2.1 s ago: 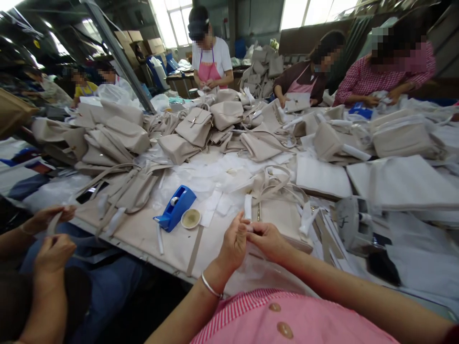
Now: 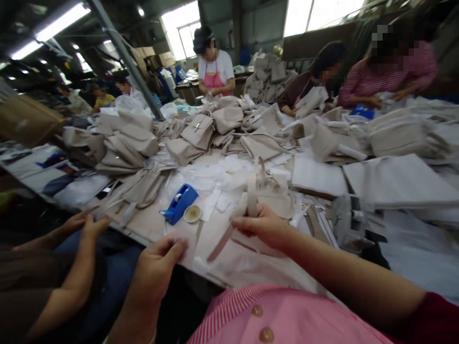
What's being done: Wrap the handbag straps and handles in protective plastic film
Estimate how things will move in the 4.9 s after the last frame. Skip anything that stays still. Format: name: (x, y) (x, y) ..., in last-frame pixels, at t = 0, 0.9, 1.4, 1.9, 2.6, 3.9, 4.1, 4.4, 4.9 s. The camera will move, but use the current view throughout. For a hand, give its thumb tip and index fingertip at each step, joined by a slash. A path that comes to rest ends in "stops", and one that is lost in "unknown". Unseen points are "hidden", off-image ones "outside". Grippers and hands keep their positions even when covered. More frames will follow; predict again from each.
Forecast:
beige handbag: (271, 208) (246, 231) (264, 207) (263, 208) (268, 193) (256, 191) (256, 193) (277, 189) (276, 203)
clear plastic strap sleeve: (190, 250) (219, 253) (232, 249) (230, 233) (251, 242) (262, 226) (261, 227) (263, 233) (259, 251)
clear plastic strap sleeve: hidden hidden hidden hidden hidden (232, 182) (220, 188) (213, 194) (183, 232)
left hand: (190, 242)/(190, 241) (218, 242)/(220, 250) (229, 244)/(232, 253) (227, 230)/(231, 228) (240, 235)/(240, 244) (226, 184)/(225, 187) (216, 179)/(218, 182) (208, 190)/(205, 188) unknown
right hand: (235, 225)/(241, 231) (227, 221)/(232, 225) (228, 230)/(238, 237) (230, 240)/(226, 254) (245, 218)/(248, 228) (250, 204)/(255, 215) (251, 202)/(255, 213) (244, 210)/(243, 214) (239, 220)/(241, 228)

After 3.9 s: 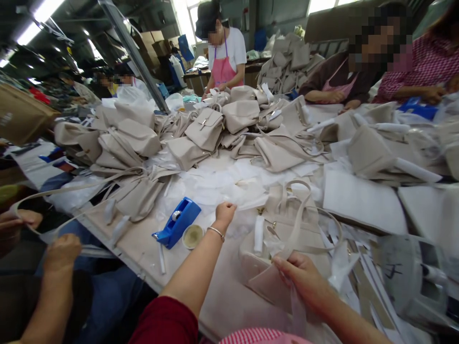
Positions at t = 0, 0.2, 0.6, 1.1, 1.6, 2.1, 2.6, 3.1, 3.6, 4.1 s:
beige handbag: (288, 244) (288, 246) (315, 248) (324, 279) (291, 331) outside (312, 321) (305, 327) (298, 333) (301, 325)
clear plastic strap sleeve: (297, 308) (295, 308) (301, 328) outside outside outside outside outside outside outside
clear plastic strap sleeve: (244, 203) (228, 211) (218, 232) (168, 315) outside outside outside outside outside outside
left hand: (236, 205)/(234, 208) (224, 198)/(225, 202) (211, 228)/(208, 220) unknown
right hand: (275, 258)/(281, 275) (276, 253)/(281, 270) (267, 273)/(263, 276) (260, 298)/(262, 306) (260, 318)/(263, 319) outside outside unknown

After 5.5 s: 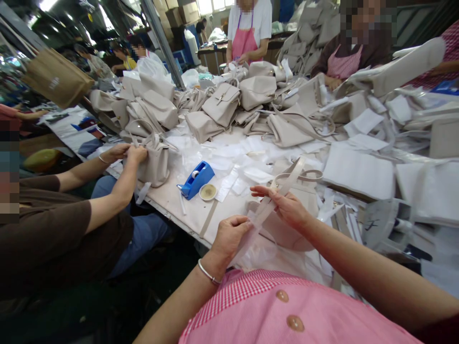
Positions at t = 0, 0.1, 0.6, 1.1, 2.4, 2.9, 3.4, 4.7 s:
clear plastic strap sleeve: (251, 229) (250, 225) (225, 219) (234, 226) (248, 231) (253, 222) (224, 263) (252, 220)
left hand: (253, 224)/(253, 221) (250, 217)/(249, 215) (222, 211)/(219, 210) (238, 216)/(239, 217) (247, 218)/(250, 225) (243, 271)/(248, 262) unknown
right hand: (270, 190)/(256, 187) (267, 187)/(252, 185) (256, 167)/(241, 170) (241, 202)/(231, 202) (257, 203)/(248, 197) (264, 175)/(263, 172) (249, 201)/(246, 197) (271, 172)/(268, 174)

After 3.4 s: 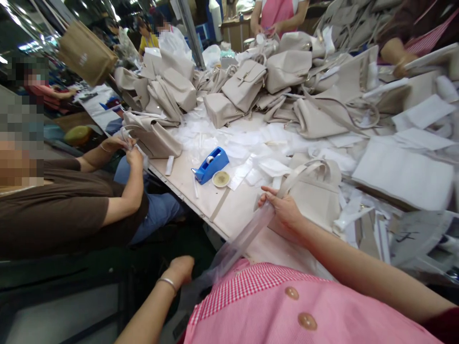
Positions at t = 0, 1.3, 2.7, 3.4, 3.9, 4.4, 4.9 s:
beige handbag: (308, 205) (311, 200) (316, 200) (314, 201) (313, 203) (312, 203) (309, 202)
clear plastic strap sleeve: (233, 248) (266, 211) (271, 200) (272, 201) stops
right hand: (266, 192)/(262, 187) (294, 163)/(290, 165) (308, 169)/(310, 167) (309, 174)/(308, 166) (314, 177)/(313, 178) (308, 181)/(308, 181) (323, 175)/(320, 175)

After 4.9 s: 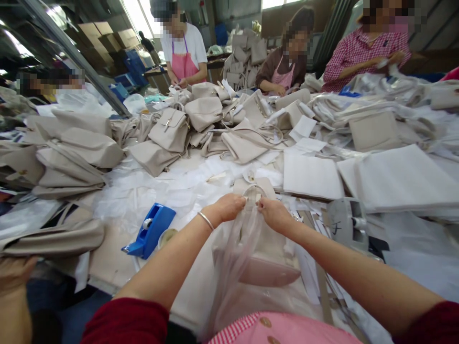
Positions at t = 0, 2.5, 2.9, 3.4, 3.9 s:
beige handbag: (260, 244) (261, 229) (263, 227) (255, 232) (259, 229)
clear plastic strap sleeve: (244, 250) (243, 249) (243, 245) (237, 259) (240, 249)
clear plastic strap sleeve: (228, 256) (227, 250) (229, 246) (218, 259) (224, 248)
left hand: (240, 208)/(243, 209) (241, 206)/(244, 209) (243, 196)/(244, 198) (234, 201)/(236, 203) (245, 203)/(245, 202)
right hand: (261, 208)/(259, 209) (251, 201)/(241, 201) (252, 198)/(248, 200) (243, 201)/(246, 203) (247, 200)/(246, 202)

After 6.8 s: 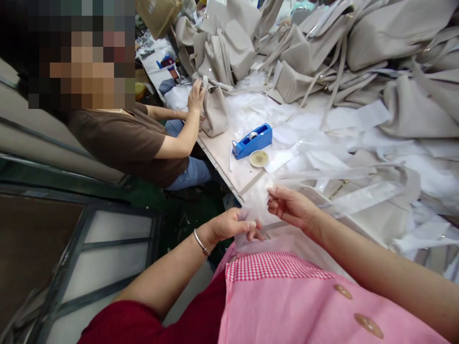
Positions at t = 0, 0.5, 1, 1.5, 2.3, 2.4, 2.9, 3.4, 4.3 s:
beige handbag: (362, 210) (362, 210) (362, 210) (362, 210) (362, 210) (362, 210) (361, 208) (373, 208) (361, 209)
clear plastic strap sleeve: (355, 203) (355, 203) (355, 203) (355, 203) (355, 203) (355, 203) (355, 203) (395, 200) (450, 166)
clear plastic strap sleeve: (262, 201) (268, 189) (266, 198) (284, 184) (295, 182) (294, 181) (298, 178) (325, 175) hidden
left hand: (256, 227)/(260, 231) (221, 232)/(223, 223) (254, 220)/(255, 229) (274, 201)/(275, 210) (280, 199)/(273, 205) (275, 200)/(269, 202) (270, 196)/(267, 196) (331, 209)/(322, 216) (375, 169)/(364, 167)
right hand: (269, 189)/(270, 198) (263, 197)/(272, 206) (271, 189)/(281, 197) (282, 187)/(288, 195) (311, 170)/(314, 179) (331, 163)/(335, 170) (409, 168)/(415, 171) (361, 185)/(368, 191) (397, 179)/(385, 177)

